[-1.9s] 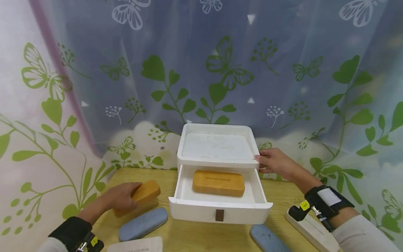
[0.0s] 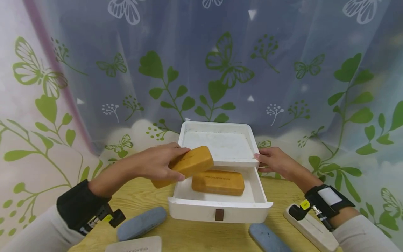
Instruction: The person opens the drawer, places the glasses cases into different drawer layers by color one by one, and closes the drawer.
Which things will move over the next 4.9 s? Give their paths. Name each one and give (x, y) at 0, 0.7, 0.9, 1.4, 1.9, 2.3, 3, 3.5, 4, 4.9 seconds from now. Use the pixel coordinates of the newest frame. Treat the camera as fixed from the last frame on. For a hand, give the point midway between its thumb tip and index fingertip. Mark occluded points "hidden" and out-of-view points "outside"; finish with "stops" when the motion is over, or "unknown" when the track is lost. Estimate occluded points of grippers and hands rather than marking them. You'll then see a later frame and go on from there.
yellow glasses case: (183, 167) (206, 177) (210, 184) (210, 190) (210, 191) (213, 191) (214, 194) (213, 195) (209, 193) (209, 193)
yellow glasses case: (218, 183) (218, 183) (218, 183) (218, 183) (220, 177) stops
left hand: (188, 161) (212, 176) (214, 180) (214, 186) (214, 186) (211, 190) (213, 187) (215, 187) (216, 184) (215, 230)

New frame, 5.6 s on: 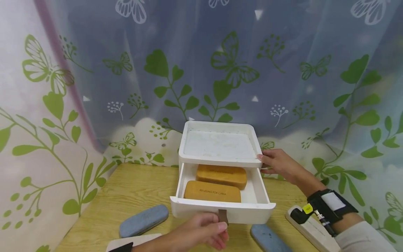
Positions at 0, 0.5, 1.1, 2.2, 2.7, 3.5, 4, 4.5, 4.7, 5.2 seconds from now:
white drawer with brown tab: (222, 200) (222, 200) (223, 194) (220, 175) stops
left hand: (224, 223) (227, 217) (227, 207) (223, 180) (222, 177) (216, 178) (205, 164) (201, 181) (205, 186) (217, 190)

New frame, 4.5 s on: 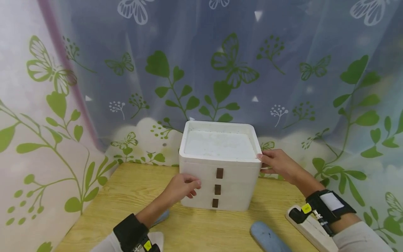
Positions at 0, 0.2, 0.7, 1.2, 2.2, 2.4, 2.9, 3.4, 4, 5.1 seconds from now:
white drawer with brown tab: (218, 190) (218, 190) (218, 190) (219, 189) (218, 195) (218, 196) (218, 198) (218, 201) (218, 205) (219, 210)
left hand: (201, 180) (205, 186) (217, 190) (219, 191) (215, 199) (216, 202) (216, 209) (215, 215) (216, 224) (215, 235)

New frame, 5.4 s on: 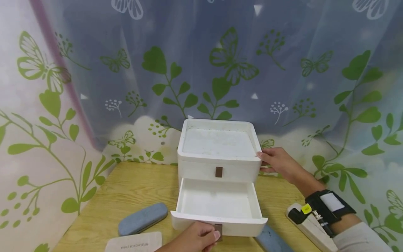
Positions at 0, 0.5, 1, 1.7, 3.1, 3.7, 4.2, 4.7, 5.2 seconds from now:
blue glasses case: (143, 219) (143, 219) (143, 219) (145, 218) (145, 217) (148, 198) (155, 191) (166, 188) (183, 189)
left hand: (215, 235) (209, 235) (177, 223) (159, 207) (157, 208) (162, 191) (168, 183) (177, 181) (193, 184)

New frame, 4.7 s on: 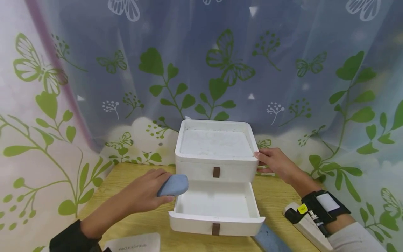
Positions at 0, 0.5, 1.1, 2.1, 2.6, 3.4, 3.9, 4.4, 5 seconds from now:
blue glasses case: (163, 188) (181, 190) (200, 188) (209, 192) (210, 199) stops
left hand: (175, 182) (190, 185) (209, 184) (218, 188) (217, 198) (218, 197) (219, 196) (222, 194) (218, 169)

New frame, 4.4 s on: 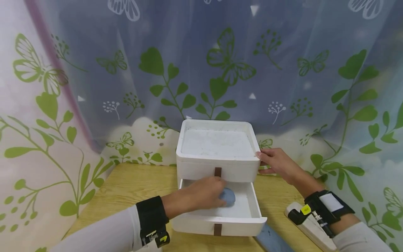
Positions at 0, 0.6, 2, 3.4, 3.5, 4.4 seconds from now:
left hand: (223, 194) (219, 170) (187, 145) stops
right hand: (252, 151) (252, 151) (252, 151) (270, 205) (269, 210) (262, 230)

